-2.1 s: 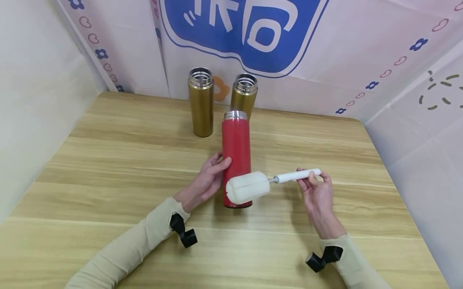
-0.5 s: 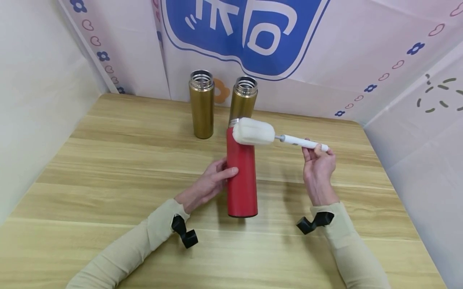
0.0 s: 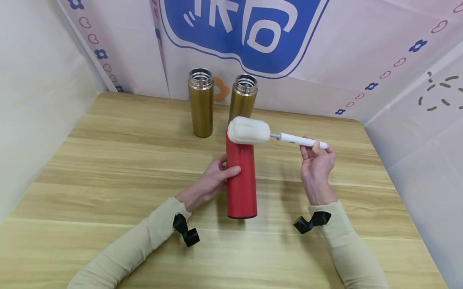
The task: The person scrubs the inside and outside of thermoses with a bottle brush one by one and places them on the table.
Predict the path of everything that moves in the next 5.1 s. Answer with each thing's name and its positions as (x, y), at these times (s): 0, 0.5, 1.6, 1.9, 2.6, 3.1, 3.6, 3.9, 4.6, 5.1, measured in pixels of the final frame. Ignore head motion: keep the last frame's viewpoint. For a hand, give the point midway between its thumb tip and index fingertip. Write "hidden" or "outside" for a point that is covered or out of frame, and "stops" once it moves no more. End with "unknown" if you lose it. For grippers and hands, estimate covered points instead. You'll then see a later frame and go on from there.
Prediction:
red thermos: (241, 169) (242, 170) (233, 159) (231, 158) (233, 160) (235, 163) (237, 165) stops
white sponge bottle brush: (276, 136) (278, 137) (274, 181) (273, 187) (272, 187) (272, 175) (276, 151) (278, 144) (277, 136) (275, 147)
left hand: (236, 161) (236, 162) (223, 152) (221, 150) (224, 153) (223, 155) (227, 158) (228, 159) (233, 161) (229, 159)
right hand: (313, 143) (312, 146) (309, 173) (310, 177) (307, 179) (306, 168) (308, 153) (309, 148) (309, 145) (309, 154)

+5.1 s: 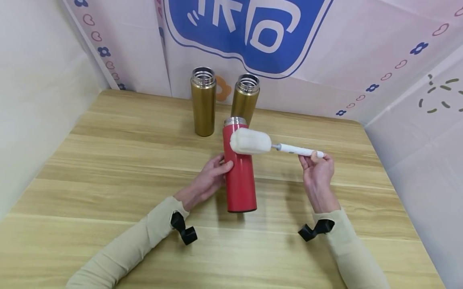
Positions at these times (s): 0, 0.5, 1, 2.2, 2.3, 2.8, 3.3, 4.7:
red thermos: (239, 165) (234, 160) (230, 157) (230, 157) (232, 160) (235, 164) (235, 166) (231, 159)
white sponge bottle brush: (276, 147) (274, 167) (273, 181) (271, 172) (271, 168) (275, 148) (278, 137) (271, 171)
left hand: (231, 157) (224, 153) (221, 150) (221, 152) (221, 152) (226, 158) (230, 159) (221, 150)
right hand: (310, 153) (307, 164) (305, 172) (302, 166) (302, 164) (304, 153) (307, 146) (300, 169)

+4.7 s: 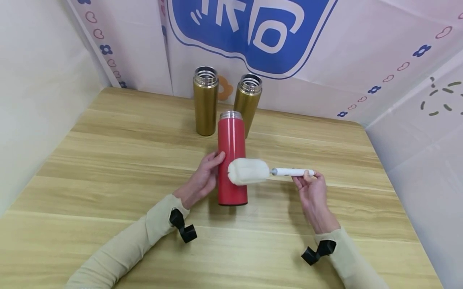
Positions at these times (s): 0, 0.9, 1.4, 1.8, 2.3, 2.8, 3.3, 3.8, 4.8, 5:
red thermos: (232, 159) (228, 157) (231, 159) (236, 164) (241, 169) (243, 169) (240, 170) (243, 171) (240, 146) (249, 138)
white sponge bottle brush: (272, 172) (269, 191) (271, 186) (275, 172) (287, 152) (294, 143) (285, 143) (285, 139) (286, 187) (291, 187)
left hand: (223, 150) (221, 149) (224, 151) (227, 156) (234, 159) (235, 158) (236, 160) (235, 157) (230, 137) (242, 133)
right hand: (301, 170) (299, 181) (300, 180) (301, 169) (311, 156) (318, 151) (315, 150) (315, 148) (322, 174) (326, 176)

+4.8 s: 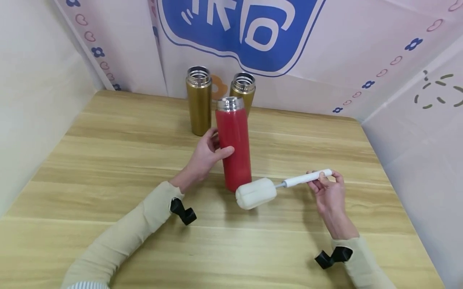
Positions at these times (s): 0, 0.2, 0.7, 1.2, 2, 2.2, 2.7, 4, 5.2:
red thermos: (234, 145) (243, 137) (274, 125) (275, 121) (282, 116) stops
white sponge bottle brush: (283, 185) (288, 185) (293, 192) (295, 194) (297, 195) (298, 195) (297, 195) (309, 206) (321, 208)
left hand: (225, 136) (237, 132) (267, 120) (268, 115) (275, 111) stops
right hand: (318, 171) (321, 173) (326, 179) (329, 182) (332, 185) (332, 185) (331, 185) (324, 165) (313, 161)

